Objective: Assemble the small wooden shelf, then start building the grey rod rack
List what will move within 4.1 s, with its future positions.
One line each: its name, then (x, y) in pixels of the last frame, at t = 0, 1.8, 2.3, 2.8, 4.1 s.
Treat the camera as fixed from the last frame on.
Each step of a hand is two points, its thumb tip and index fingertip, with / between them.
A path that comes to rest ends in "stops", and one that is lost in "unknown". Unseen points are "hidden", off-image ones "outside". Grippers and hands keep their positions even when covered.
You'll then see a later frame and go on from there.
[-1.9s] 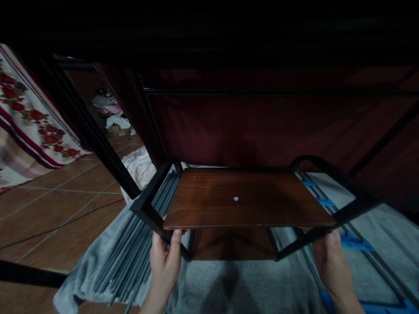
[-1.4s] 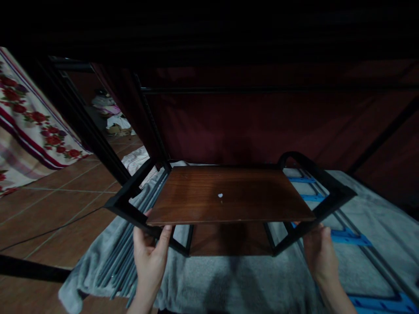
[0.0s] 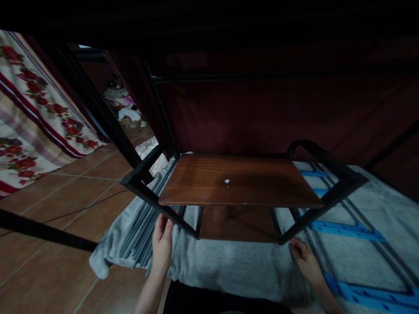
left hand: (172, 220)/(170, 211) (191, 257)/(194, 244) (194, 257)/(196, 242) (187, 253)/(190, 242) (160, 224)/(148, 203)

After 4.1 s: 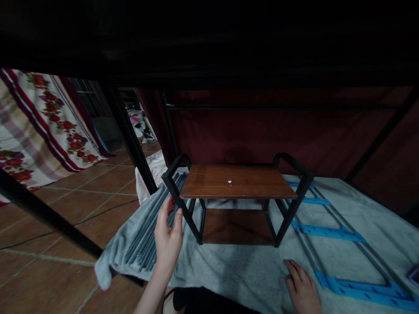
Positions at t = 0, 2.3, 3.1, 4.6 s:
small wooden shelf with black metal frame: (236, 194) (241, 193) (236, 193) (250, 194)
left hand: (182, 211)/(172, 196) (188, 198)/(181, 184) (172, 177)/(178, 172) (206, 168)/(204, 164)
right hand: (290, 280)/(285, 264) (307, 198)/(315, 183) (308, 197)/(316, 182) (320, 195)/(315, 187)

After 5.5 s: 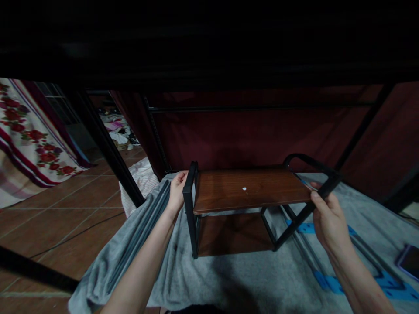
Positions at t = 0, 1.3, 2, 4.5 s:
right hand: (315, 193)/(314, 184) (326, 197)/(315, 190) (321, 194)/(317, 201) (324, 194)/(304, 190)

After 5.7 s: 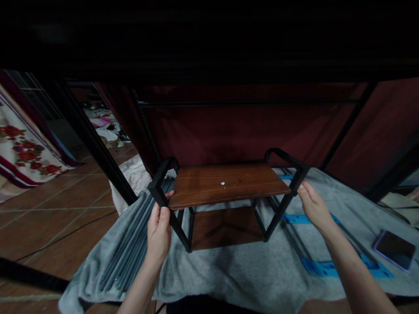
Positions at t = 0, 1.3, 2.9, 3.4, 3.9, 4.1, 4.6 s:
left hand: (165, 207)/(169, 194) (159, 226)/(165, 214) (206, 311)/(221, 295) outside/(246, 298) outside/(244, 306) (242, 312)/(242, 306) (239, 300)/(248, 298)
right hand: (298, 187)/(294, 194) (292, 206)/(283, 201) (240, 295)/(237, 294) (249, 285)/(240, 286) (238, 307)/outside (240, 307)/(241, 313) (240, 297)/(241, 310)

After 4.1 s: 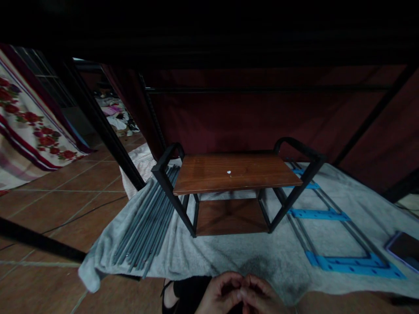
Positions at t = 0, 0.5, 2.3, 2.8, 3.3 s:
left hand: (244, 295)/(245, 290) (242, 284)/(250, 282) (243, 287)/(242, 295) (243, 284)/(241, 294) (228, 278)/(218, 288)
right hand: (242, 290)/(243, 296) (243, 282)/(243, 293) (246, 283)/(238, 279) (244, 281)/(241, 287) (256, 264)/(256, 278)

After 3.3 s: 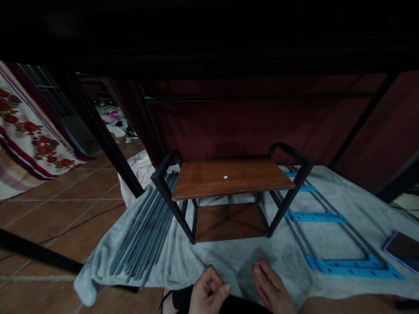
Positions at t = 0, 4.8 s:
small wooden shelf with black metal frame: (230, 189) outside
left hand: (227, 283)/(217, 295) outside
right hand: (255, 269)/(255, 284) outside

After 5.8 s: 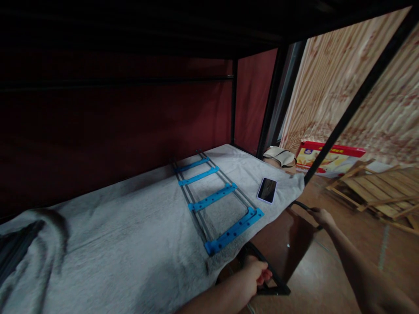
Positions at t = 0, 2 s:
right hand: (309, 211)/(308, 212) (306, 238)/(307, 227)

